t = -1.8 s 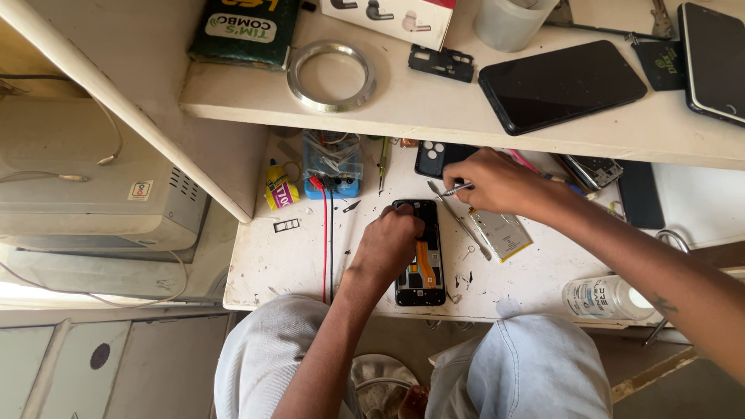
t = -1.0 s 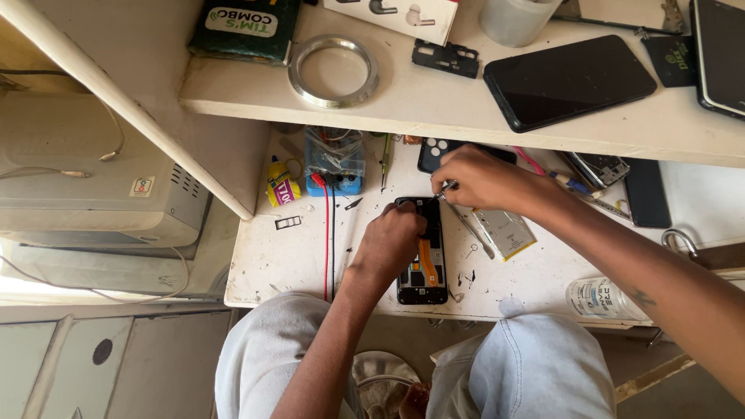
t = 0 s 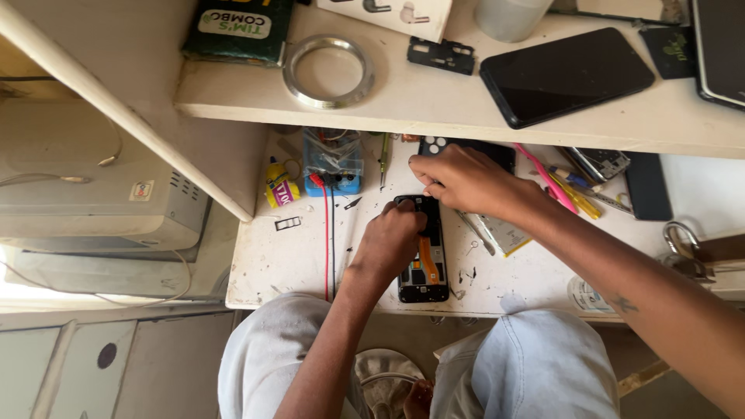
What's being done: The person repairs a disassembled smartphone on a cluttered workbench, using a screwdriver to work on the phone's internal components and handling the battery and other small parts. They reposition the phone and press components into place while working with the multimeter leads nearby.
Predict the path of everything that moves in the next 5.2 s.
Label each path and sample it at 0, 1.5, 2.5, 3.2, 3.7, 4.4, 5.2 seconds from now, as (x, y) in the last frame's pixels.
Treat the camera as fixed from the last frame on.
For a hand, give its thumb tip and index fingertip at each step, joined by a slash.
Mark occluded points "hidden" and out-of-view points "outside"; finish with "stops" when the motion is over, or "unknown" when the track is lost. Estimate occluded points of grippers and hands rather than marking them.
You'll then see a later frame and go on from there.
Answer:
silver precision screwdriver: (431, 186) hidden hidden (442, 177) (436, 183) (443, 177) (444, 181)
left hand: (406, 233)/(417, 230) (412, 220)/(416, 218) (410, 216)/(414, 213) (411, 215)/(414, 213) (409, 215)/(414, 212) (405, 243)/(416, 240) (399, 254)/(420, 230)
right hand: (420, 187)/(430, 179) (420, 174)/(432, 153) (417, 168)/(431, 173) (421, 177)/(435, 162) (422, 167)/(430, 159) (429, 178)/(437, 155) (429, 179)/(442, 173)

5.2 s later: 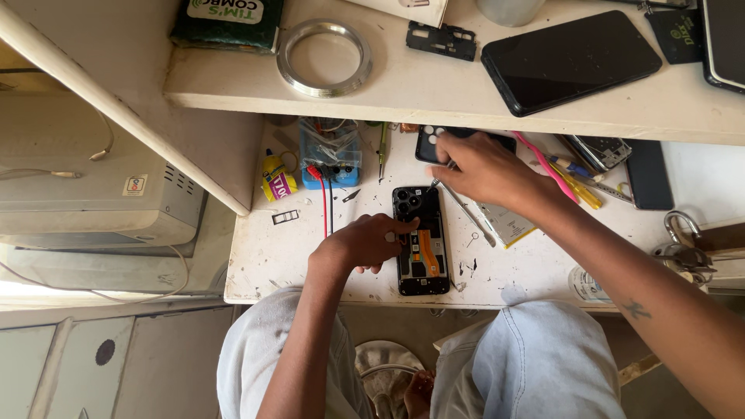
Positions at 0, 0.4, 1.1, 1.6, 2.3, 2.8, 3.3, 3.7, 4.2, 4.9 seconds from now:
silver precision screwdriver: (443, 172) (440, 180) (424, 196) (419, 200) (416, 201) (415, 200) (421, 198) (418, 199) (375, 217) (468, 195)
left hand: (398, 246)/(419, 222) (400, 245)/(420, 221) (402, 244)/(418, 224) (402, 245)/(417, 225) (401, 245)/(418, 225) (399, 244)/(415, 224) (397, 243)/(410, 224) (398, 244)/(417, 220) (405, 236)/(399, 245) (397, 219)/(396, 226)
right hand: (428, 170)/(442, 164) (433, 168)/(453, 175) (423, 198)/(426, 196) (410, 183)/(439, 205) (400, 187)/(426, 192) (406, 193)/(423, 191) (390, 210)/(403, 166) (398, 187)/(414, 189) (385, 220)/(367, 203) (440, 177)/(433, 196)

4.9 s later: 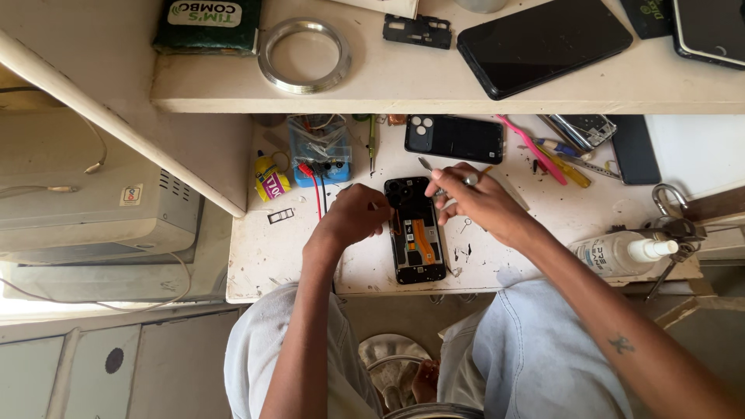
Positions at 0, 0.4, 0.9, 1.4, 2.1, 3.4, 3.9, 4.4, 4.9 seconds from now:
silver precision screwdriver: (459, 183) (419, 167) (399, 165) (399, 164) (403, 166) hidden hidden hidden (396, 172)
left hand: (392, 212)/(392, 218) (388, 213)/(377, 214) (390, 205)/(377, 210) (390, 205)/(377, 211) (393, 205)/(376, 212) (389, 206)/(373, 211) stops
right hand: (430, 167)/(425, 186) (403, 168)/(415, 151) (382, 167)/(392, 155) (378, 164)/(386, 152) (392, 177)/(397, 167) (402, 172)/(413, 180) (396, 174)/(409, 182) (390, 174)/(400, 169) (391, 180)/(369, 168)

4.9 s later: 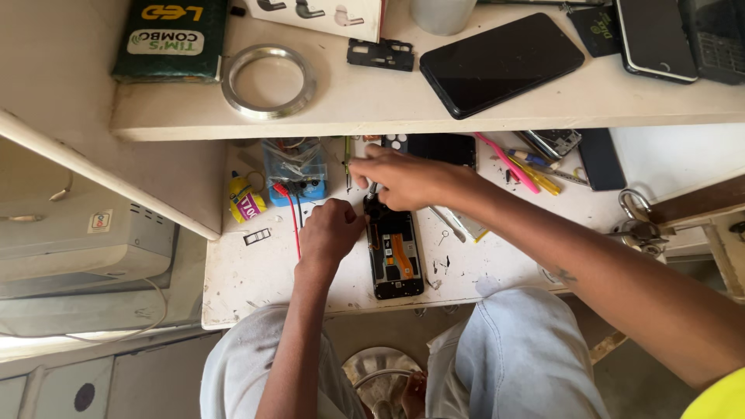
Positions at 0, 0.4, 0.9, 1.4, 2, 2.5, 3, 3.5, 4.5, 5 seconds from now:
silver precision screwdriver: (372, 187) (375, 187) (377, 188) (400, 201) (389, 192) (396, 189) hidden hidden (420, 229) (438, 226)
left hand: (366, 219)/(351, 227) (367, 219)/(353, 225) (367, 220)/(351, 227) (368, 220)/(352, 227) (368, 219)/(352, 227) (370, 220)/(353, 228) (370, 220)/(353, 227) (371, 220)/(353, 226) (369, 220)/(367, 193) (378, 228)/(369, 200)
right hand: (368, 195)/(345, 185) (352, 191)/(364, 176) (370, 188)/(373, 182) (398, 208)/(401, 198) (382, 202)/(381, 194) (391, 182)/(397, 192) (383, 196)/(399, 198) (394, 218)/(387, 212) (422, 237)/(422, 221) (445, 245)/(456, 239)

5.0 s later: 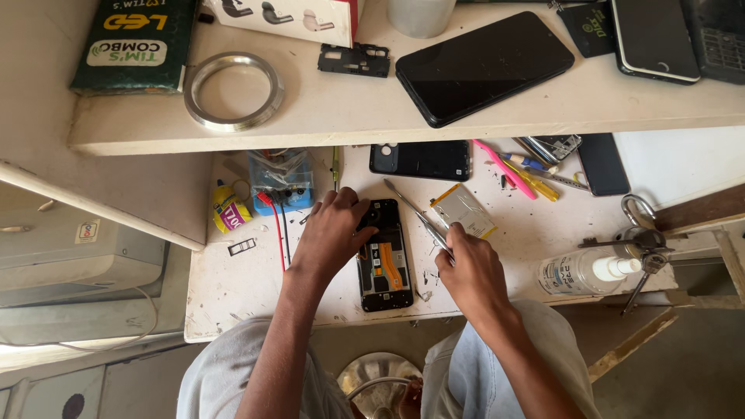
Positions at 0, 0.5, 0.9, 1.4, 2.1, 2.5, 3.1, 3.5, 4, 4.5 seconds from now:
silver precision screwdriver: (434, 232) hidden hidden hidden hidden hidden hidden hidden hidden (434, 193)
flat metal pry tool: (413, 209) (413, 209) (413, 209) (413, 209) (413, 209) (413, 209) (400, 202) (405, 197) (411, 202) (405, 179)
right hand: (442, 251)/(453, 244) (392, 234)/(397, 203) (392, 228)/(394, 201) (391, 228)/(394, 200) (391, 229)/(397, 201) (391, 229)/(399, 201) (422, 211)/(431, 203) (424, 210)/(429, 211) (425, 209)/(429, 195) (414, 186)/(420, 182)

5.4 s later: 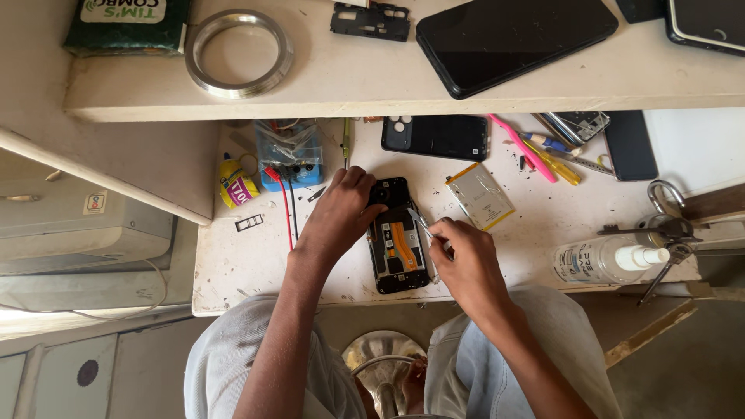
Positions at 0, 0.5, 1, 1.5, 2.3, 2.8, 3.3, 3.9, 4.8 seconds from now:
silver precision screwdriver: hidden hidden (429, 198) (425, 194) (435, 187) (440, 183) (440, 181) (444, 188) (454, 179)
flat metal pry tool: (428, 233) (429, 222) (432, 207) (420, 205) (426, 198) (416, 199) (418, 200) (435, 207) (451, 226)
right hand: (433, 241)/(434, 230) (429, 229)/(429, 220) (431, 210)/(428, 200) (424, 214)/(424, 209) (430, 203)/(425, 193) (436, 221)/(428, 200) (436, 218)/(428, 205) (451, 217)/(452, 213) (460, 189)/(464, 180)

